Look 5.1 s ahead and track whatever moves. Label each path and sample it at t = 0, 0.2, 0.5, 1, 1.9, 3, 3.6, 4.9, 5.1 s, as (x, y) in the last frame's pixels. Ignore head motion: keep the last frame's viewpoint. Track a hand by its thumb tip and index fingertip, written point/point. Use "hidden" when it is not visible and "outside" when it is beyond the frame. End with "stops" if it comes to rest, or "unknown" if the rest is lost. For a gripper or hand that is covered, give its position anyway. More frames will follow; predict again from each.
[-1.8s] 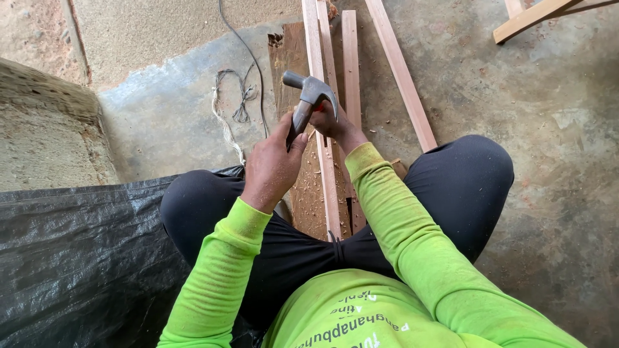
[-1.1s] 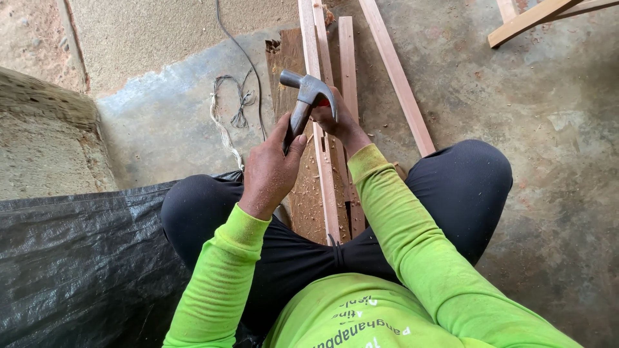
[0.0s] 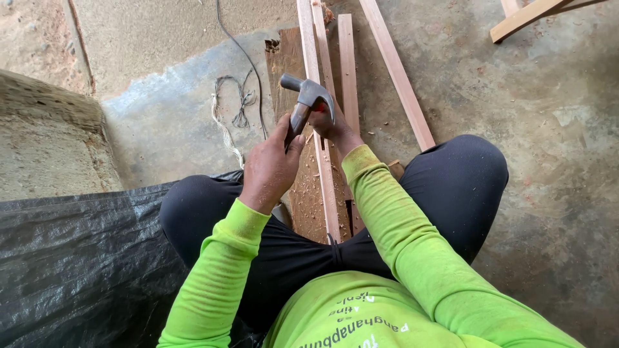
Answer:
steel claw hammer with dark handle: (303, 109) (298, 98) (306, 110) (308, 111) (318, 110) (308, 112) (312, 113) (318, 110) (312, 104)
chisel with red-orange handle: (320, 108) (315, 105) (323, 108) (334, 97) (329, 112) (338, 92) (336, 99) (327, 85) (330, 88)
left hand: (302, 138)/(288, 111) (300, 131)/(282, 101) (306, 139)/(293, 114) (306, 142)/(292, 118) (314, 142)/(298, 112) (303, 141)/(290, 117) (309, 142)/(295, 118) (313, 139)/(301, 115) (307, 136)/(296, 110)
right hand: (298, 108)/(305, 110) (296, 107)/(300, 113) (305, 93)/(308, 96) (314, 96)/(316, 97) (304, 103)/(306, 107) (325, 89)/(325, 94) (317, 103)/(320, 101) (314, 89)/(312, 94) (315, 86)/(312, 92)

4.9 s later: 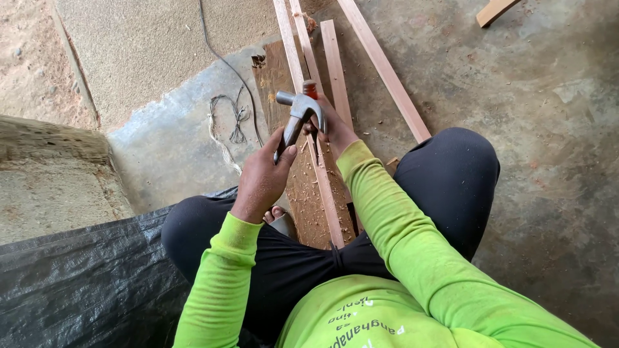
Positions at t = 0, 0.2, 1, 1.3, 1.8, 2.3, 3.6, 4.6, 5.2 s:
steel claw hammer with dark handle: (296, 121) (289, 116) (289, 116) (290, 118) (286, 109) (289, 120) (290, 118) (308, 109) (300, 94)
chisel with red-orange handle: (310, 95) (312, 97) (307, 119) (308, 119) (305, 115) (306, 119) (321, 107) (314, 115) (309, 109)
left hand: (294, 148)/(282, 127) (287, 146)/(275, 123) (290, 146)/(275, 121) (291, 145)/(276, 121) (290, 140)/(270, 113) (288, 148)/(273, 124) (288, 147)/(276, 126) (302, 136)/(291, 111) (298, 125)/(283, 97)
right hand: (298, 100)/(298, 105) (297, 98)/(295, 104) (287, 121)/(292, 122) (289, 120)/(292, 122) (286, 117)/(289, 120) (286, 121)/(288, 123) (303, 106)/(310, 113) (298, 106)/(298, 106) (292, 110)/(294, 117)

